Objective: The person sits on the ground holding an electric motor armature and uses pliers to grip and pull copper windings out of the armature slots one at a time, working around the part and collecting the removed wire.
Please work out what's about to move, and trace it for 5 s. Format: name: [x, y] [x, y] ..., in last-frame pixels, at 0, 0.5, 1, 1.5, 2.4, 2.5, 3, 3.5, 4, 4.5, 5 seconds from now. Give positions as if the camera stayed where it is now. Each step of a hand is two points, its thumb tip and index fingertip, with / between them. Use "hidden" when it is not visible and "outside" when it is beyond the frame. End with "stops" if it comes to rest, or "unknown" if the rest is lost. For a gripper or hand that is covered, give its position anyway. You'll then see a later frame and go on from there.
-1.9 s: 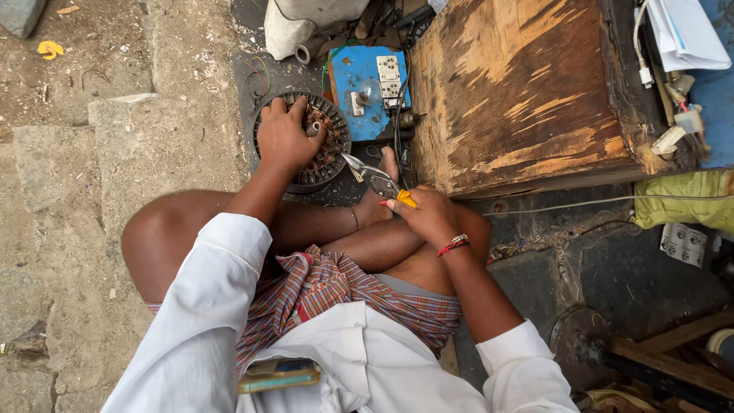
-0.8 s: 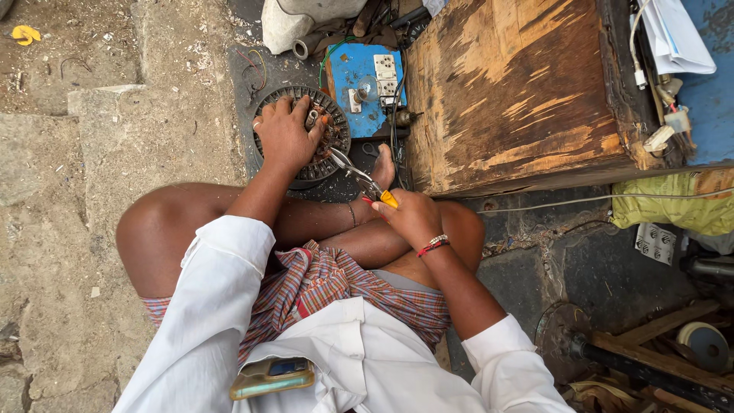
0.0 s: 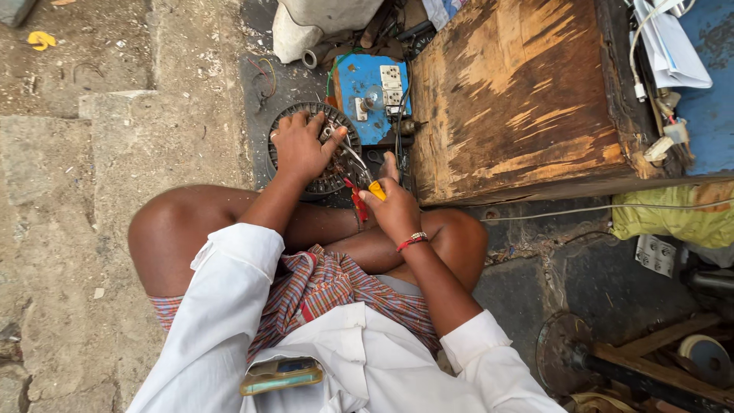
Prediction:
pliers with yellow and red handles: [366, 178] [398, 195] [401, 185] [374, 203] [383, 198] [383, 193] [383, 187] [379, 183] [378, 183] [378, 175] [379, 170]
left hand: [354, 122]/[327, 102] [336, 101]/[315, 90] [333, 138]/[307, 117] [361, 190]/[373, 188] [296, 141]/[291, 127] [295, 128]/[293, 105] [308, 133]/[311, 102] [306, 133]/[314, 99] [304, 134]/[311, 97] [304, 133]/[315, 103] [308, 130]/[315, 100]
right hand: [359, 191]/[376, 185] [399, 219]/[399, 212] [409, 213]/[395, 189] [378, 231]/[374, 219] [391, 218]/[382, 217] [393, 212]/[389, 212] [391, 204]/[392, 207] [390, 202]/[391, 206] [386, 199]/[382, 191] [388, 192]/[378, 194] [385, 184]/[400, 191]

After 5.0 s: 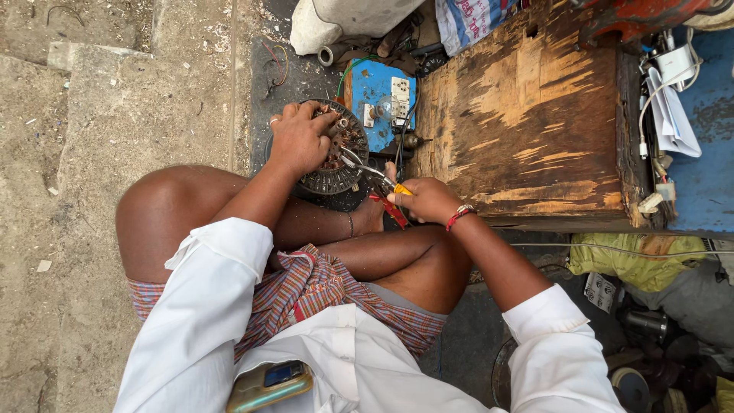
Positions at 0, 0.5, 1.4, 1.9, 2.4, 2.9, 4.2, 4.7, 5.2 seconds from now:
pliers with yellow and red handles: [387, 184] [385, 182] [377, 185] [377, 184] [375, 184] [376, 183] [372, 184] [367, 188] [369, 190]
left hand: [330, 134]/[341, 105] [351, 130]/[344, 107] [351, 126]/[340, 106] [350, 127]/[342, 104] [331, 103]/[320, 94] [328, 110]/[317, 97] [319, 107]/[312, 97] stops
right hand: [391, 198]/[404, 208] [383, 197]/[405, 195] [376, 201]/[395, 197] [372, 196]/[381, 207] [379, 200]/[393, 196] [379, 198]/[391, 170] [370, 200]/[381, 204] [362, 200]/[377, 204] [366, 206]/[385, 202]

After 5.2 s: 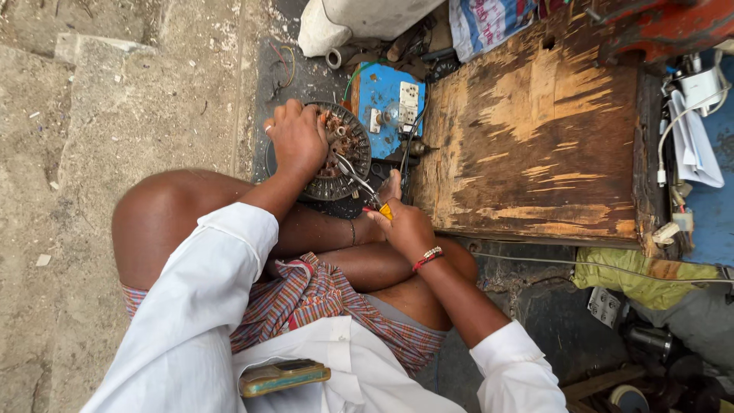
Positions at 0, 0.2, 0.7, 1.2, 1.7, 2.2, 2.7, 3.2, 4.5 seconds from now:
left hand: [325, 110]/[319, 101] [325, 112]/[321, 102] [329, 111]/[325, 96] [360, 132]/[354, 109] [353, 129]/[341, 113] [355, 124]/[340, 112] [359, 124]/[344, 108] [357, 128]/[341, 114] [363, 130]/[345, 110]
right hand: [370, 214]/[389, 211] [365, 214]/[382, 217] [360, 207]/[378, 206] [380, 215]/[384, 216] [375, 221]/[391, 219] [380, 218]/[389, 206] [383, 215]/[407, 201] [384, 215]/[400, 209] [394, 209]/[406, 205]

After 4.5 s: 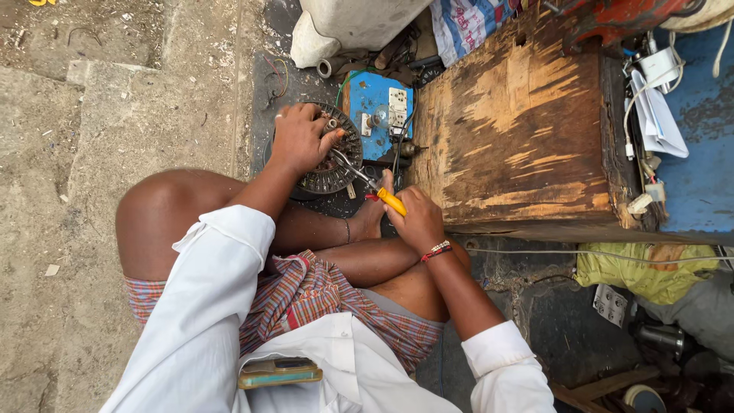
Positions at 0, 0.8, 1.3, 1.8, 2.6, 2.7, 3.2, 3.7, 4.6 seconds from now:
right hand: [387, 205]/[399, 201] [382, 206]/[398, 203] [383, 203]/[401, 192] [390, 204]/[403, 194] [378, 207]/[385, 178] [377, 205]/[383, 179] [381, 202]/[387, 189] [386, 197]/[399, 189] [383, 202]/[382, 174]

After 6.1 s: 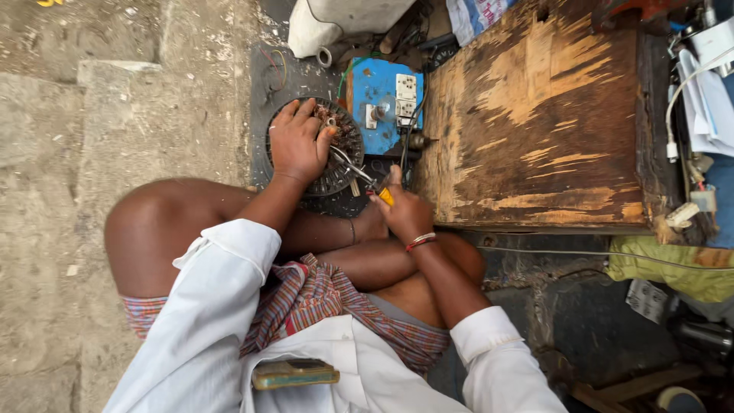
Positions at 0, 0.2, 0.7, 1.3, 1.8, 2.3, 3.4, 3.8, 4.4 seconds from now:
pliers with yellow and red handles: [373, 184] [375, 182] [384, 176] [389, 166] [387, 174] [389, 177] [391, 179] [387, 177] [391, 162]
left hand: [341, 117]/[326, 107] [332, 113]/[324, 111] [322, 96]/[325, 103] [315, 96]/[323, 105] [336, 147]/[332, 97] [345, 170]/[325, 108] [339, 164]/[331, 112] [337, 167]/[330, 114] [345, 172]/[332, 109]
right hand: [370, 197]/[388, 176] [373, 197]/[389, 176] [385, 192]/[402, 181] [397, 188]/[417, 176] [390, 194]/[406, 183] [395, 197]/[408, 188] [391, 196]/[404, 192] [388, 192]/[398, 184] [400, 179]/[418, 168]

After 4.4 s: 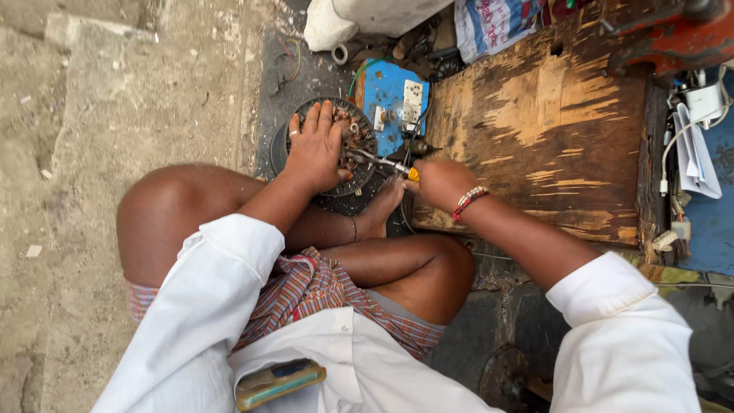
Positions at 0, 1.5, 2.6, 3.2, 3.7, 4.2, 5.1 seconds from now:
pliers with yellow and red handles: [397, 168] [386, 180] [382, 189] [387, 185] [395, 166] [397, 161] [386, 188]
left hand: [353, 174]/[349, 111] [349, 178]/[345, 122] [346, 180]/[340, 124] [348, 179]/[340, 124] [349, 178]/[340, 124] [352, 176]/[343, 121] [345, 178]/[338, 126]
right hand: [404, 185]/[421, 176] [380, 196]/[398, 196] [392, 214]/[385, 200] [398, 207]/[395, 195] [414, 187]/[431, 175] [409, 185]/[431, 174] [402, 222]/[397, 212]

